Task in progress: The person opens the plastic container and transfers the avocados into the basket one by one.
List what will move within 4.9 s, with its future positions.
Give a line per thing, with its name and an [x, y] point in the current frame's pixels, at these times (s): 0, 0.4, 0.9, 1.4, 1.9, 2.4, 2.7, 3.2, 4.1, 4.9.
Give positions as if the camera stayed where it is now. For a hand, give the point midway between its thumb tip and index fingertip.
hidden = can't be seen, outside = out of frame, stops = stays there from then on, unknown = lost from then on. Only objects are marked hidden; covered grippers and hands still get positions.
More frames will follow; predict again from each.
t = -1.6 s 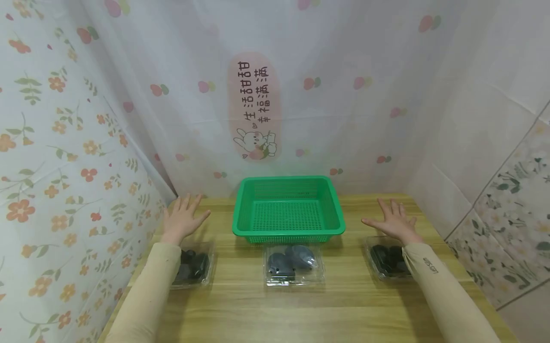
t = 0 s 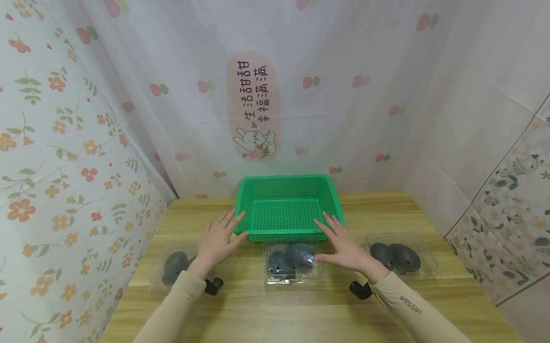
left hand: [248, 224] [263, 237] [275, 254] [281, 260] [284, 265] [286, 267] [285, 266] [274, 263] [274, 268] [274, 268]
right hand: [317, 239] [303, 257] [294, 266] [290, 268] stops

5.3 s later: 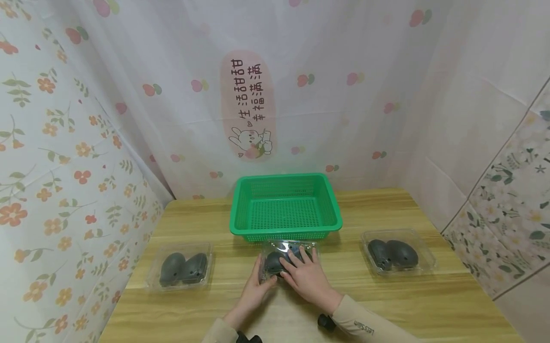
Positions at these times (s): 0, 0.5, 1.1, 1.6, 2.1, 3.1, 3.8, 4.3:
clear plastic clamshell container: [289, 262] [288, 262] [288, 263] [289, 264] [289, 265] [290, 270] [290, 272] [289, 274]
left hand: [271, 265] [270, 266] [269, 267] [268, 267] [268, 267] [264, 270] [258, 266] [256, 260]

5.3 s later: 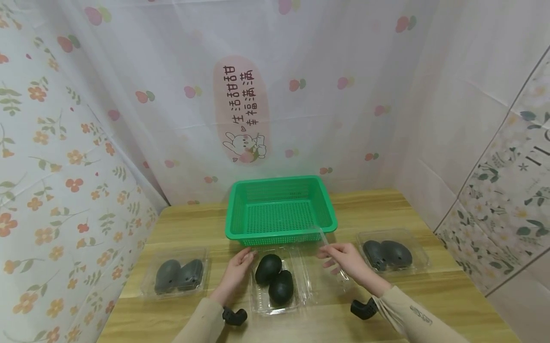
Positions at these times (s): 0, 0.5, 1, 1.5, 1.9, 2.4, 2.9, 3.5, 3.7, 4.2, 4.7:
left hand: [254, 253] [256, 250] [256, 251] [255, 251] [253, 251] [251, 259] [249, 265] [253, 268] stops
right hand: [325, 249] [339, 258] [342, 266] [343, 271] [342, 272] [343, 273] [342, 273] [341, 274] [340, 273] [337, 270] [321, 258]

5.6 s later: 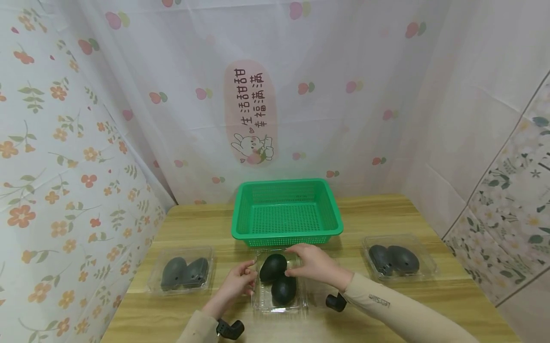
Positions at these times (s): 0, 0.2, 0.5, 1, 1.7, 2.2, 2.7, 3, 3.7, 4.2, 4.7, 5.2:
right hand: [288, 264] [283, 265] [278, 267] [275, 268] [271, 270] [271, 272] [268, 273] [267, 274] [269, 274] [269, 273] [270, 270] [271, 267]

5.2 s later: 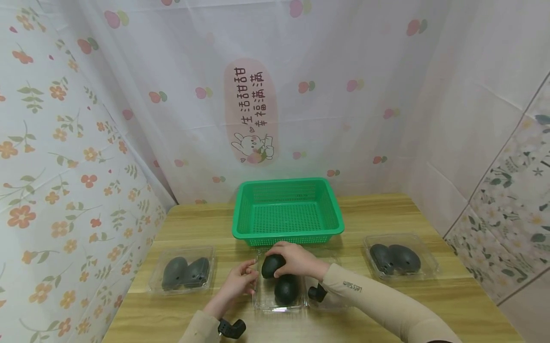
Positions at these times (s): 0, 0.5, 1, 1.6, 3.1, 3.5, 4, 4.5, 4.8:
dark green avocado: [273, 266] [275, 264] [278, 261] [283, 255] [297, 231] [302, 224] [306, 218] [310, 217] [311, 216]
right hand: [272, 267] [273, 265] [276, 262] [282, 256] [297, 231] [301, 224] [306, 219] [309, 217] [310, 216]

